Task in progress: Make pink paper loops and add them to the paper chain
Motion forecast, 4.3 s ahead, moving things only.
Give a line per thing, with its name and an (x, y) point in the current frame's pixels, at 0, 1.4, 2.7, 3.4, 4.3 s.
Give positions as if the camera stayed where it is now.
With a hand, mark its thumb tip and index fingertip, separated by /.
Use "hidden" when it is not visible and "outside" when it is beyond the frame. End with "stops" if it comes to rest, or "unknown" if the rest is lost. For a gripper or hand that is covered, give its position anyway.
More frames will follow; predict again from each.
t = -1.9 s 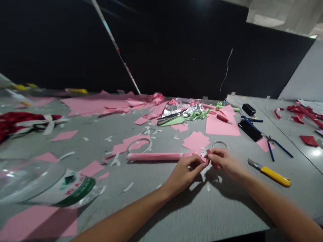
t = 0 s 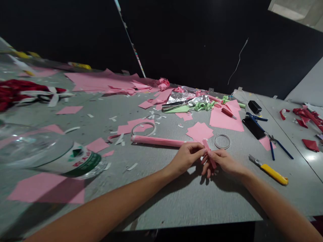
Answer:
left hand: (210, 151)/(206, 156) (209, 152)/(207, 157) (207, 151)/(207, 141) (204, 144)/(202, 139) (206, 146)/(208, 145)
right hand: (208, 151)/(204, 167) (204, 154)/(206, 164) (205, 155)/(207, 163) (211, 158)/(204, 157) (204, 157)/(205, 157)

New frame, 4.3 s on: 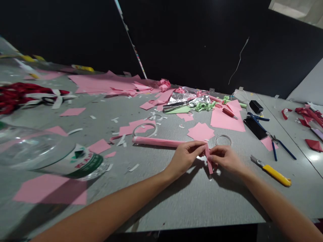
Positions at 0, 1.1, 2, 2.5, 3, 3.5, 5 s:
pink paper strip: (208, 159) (209, 165) (213, 159) (209, 157) (207, 159) (236, 129) (222, 139)
left hand: (206, 147)/(209, 146) (208, 151)/(212, 152) (211, 154)/(214, 152) (209, 154)/(210, 154) (208, 154)/(211, 155) (179, 123)/(181, 120) (201, 146)/(201, 146)
right hand: (205, 158)/(206, 158) (205, 156)/(206, 158) (209, 152)/(210, 156) (206, 156)/(206, 156) (206, 156)/(207, 155) (231, 131)/(232, 132) (219, 141)/(220, 141)

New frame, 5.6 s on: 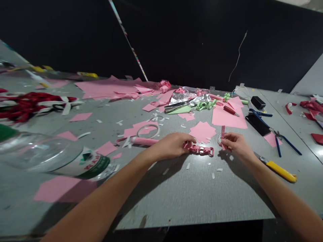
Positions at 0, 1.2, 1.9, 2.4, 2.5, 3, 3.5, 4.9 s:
pink paper strip: (223, 137) (214, 149) (211, 154) (211, 152) (210, 150) (204, 142) (212, 146) (214, 145)
pink paper chain: (201, 151) (201, 150) (201, 153) (201, 153) (201, 152) (202, 151) (205, 157) (208, 149)
left hand: (191, 150)/(197, 146) (211, 149)/(213, 148) (211, 151)/(216, 151) (212, 152)/(217, 151) (212, 151)/(215, 151) (208, 144)/(207, 139) (213, 146)/(214, 153) (212, 149)/(209, 145)
right hand: (220, 140)/(222, 141) (210, 150)/(212, 153) (210, 155)/(208, 157) (210, 159)/(208, 160) (209, 157)/(208, 160) (209, 152)/(207, 148) (213, 151)/(214, 152) (220, 144)/(221, 144)

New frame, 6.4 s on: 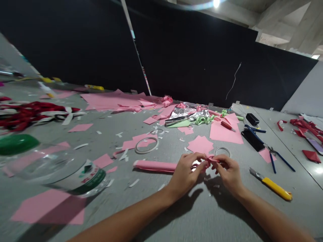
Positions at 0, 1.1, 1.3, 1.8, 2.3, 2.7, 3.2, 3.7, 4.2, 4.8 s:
pink paper strip: (211, 159) (204, 162) (206, 164) (209, 167) (211, 168) (211, 169) (211, 173) (210, 174) (208, 167) (210, 164)
pink paper chain: (203, 165) (200, 173) (201, 173) (204, 174) (208, 174) (208, 175) (208, 177) (206, 176) (204, 175) (204, 174)
left hand: (207, 161)/(208, 162) (206, 158)/(206, 156) (205, 159)/(208, 158) (204, 163)/(210, 160) (208, 169)/(214, 166) (208, 169)/(213, 166) (206, 170)/(214, 170) (204, 175)/(209, 178) (207, 163)/(209, 164) (209, 164)/(212, 162)
right hand: (212, 162)/(210, 163) (207, 172)/(205, 173) (210, 168)/(209, 170) (210, 165)/(214, 171) (210, 168)/(217, 174) (210, 168)/(217, 173) (210, 170)/(217, 174) (209, 174)/(211, 178) (208, 177)/(203, 168) (210, 166)/(207, 162)

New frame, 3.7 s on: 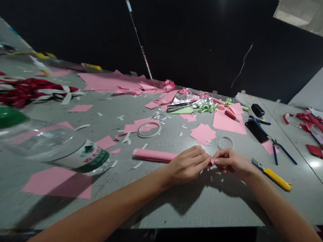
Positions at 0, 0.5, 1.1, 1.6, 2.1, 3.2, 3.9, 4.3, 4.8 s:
pink paper strip: (212, 161) (210, 155) (214, 152) (213, 152) (219, 150) hidden hidden hidden hidden
pink paper chain: (208, 163) (206, 162) (207, 161) (206, 160) (211, 153) (213, 152) (213, 154) (212, 156) (210, 153)
pink paper tube: (163, 157) (163, 157) (163, 157) (163, 157) (157, 153) stops
left hand: (206, 162)/(212, 165) (210, 151)/(212, 152) (212, 152)/(216, 151) (209, 148)/(213, 148) (207, 155)/(206, 156) (208, 154)/(207, 155) (208, 155)/(208, 157) (208, 158)/(209, 157) (209, 156)/(212, 151)
right hand: (212, 162)/(214, 165) (211, 164)/(205, 155) (213, 154)/(210, 150) (213, 156)/(211, 147) (217, 157)/(216, 149) (216, 154)/(211, 144) (219, 152)/(211, 142) (217, 153)/(210, 142) (212, 155)/(207, 145)

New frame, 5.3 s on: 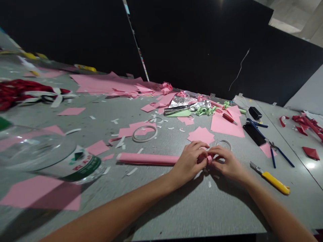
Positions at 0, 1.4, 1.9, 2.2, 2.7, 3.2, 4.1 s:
pink paper chain: (208, 160) (211, 156) (202, 162) (201, 164) stops
pink paper tube: (152, 159) (152, 159) (144, 160) stops
small pink paper sheet: (201, 136) (201, 136) (201, 136) (201, 136) (201, 136) (202, 142) (212, 143)
left hand: (208, 158)/(210, 158) (204, 160)/(207, 154) (194, 164)/(194, 166) (198, 157)/(196, 156) (200, 150)/(202, 143) (200, 153)/(201, 145) (204, 149)/(210, 138)
right hand: (208, 162)/(203, 156) (219, 152)/(215, 145) (221, 148)/(217, 146) (219, 150)/(215, 147) (222, 153)/(214, 151) (217, 153)/(212, 153) (219, 144)/(212, 143)

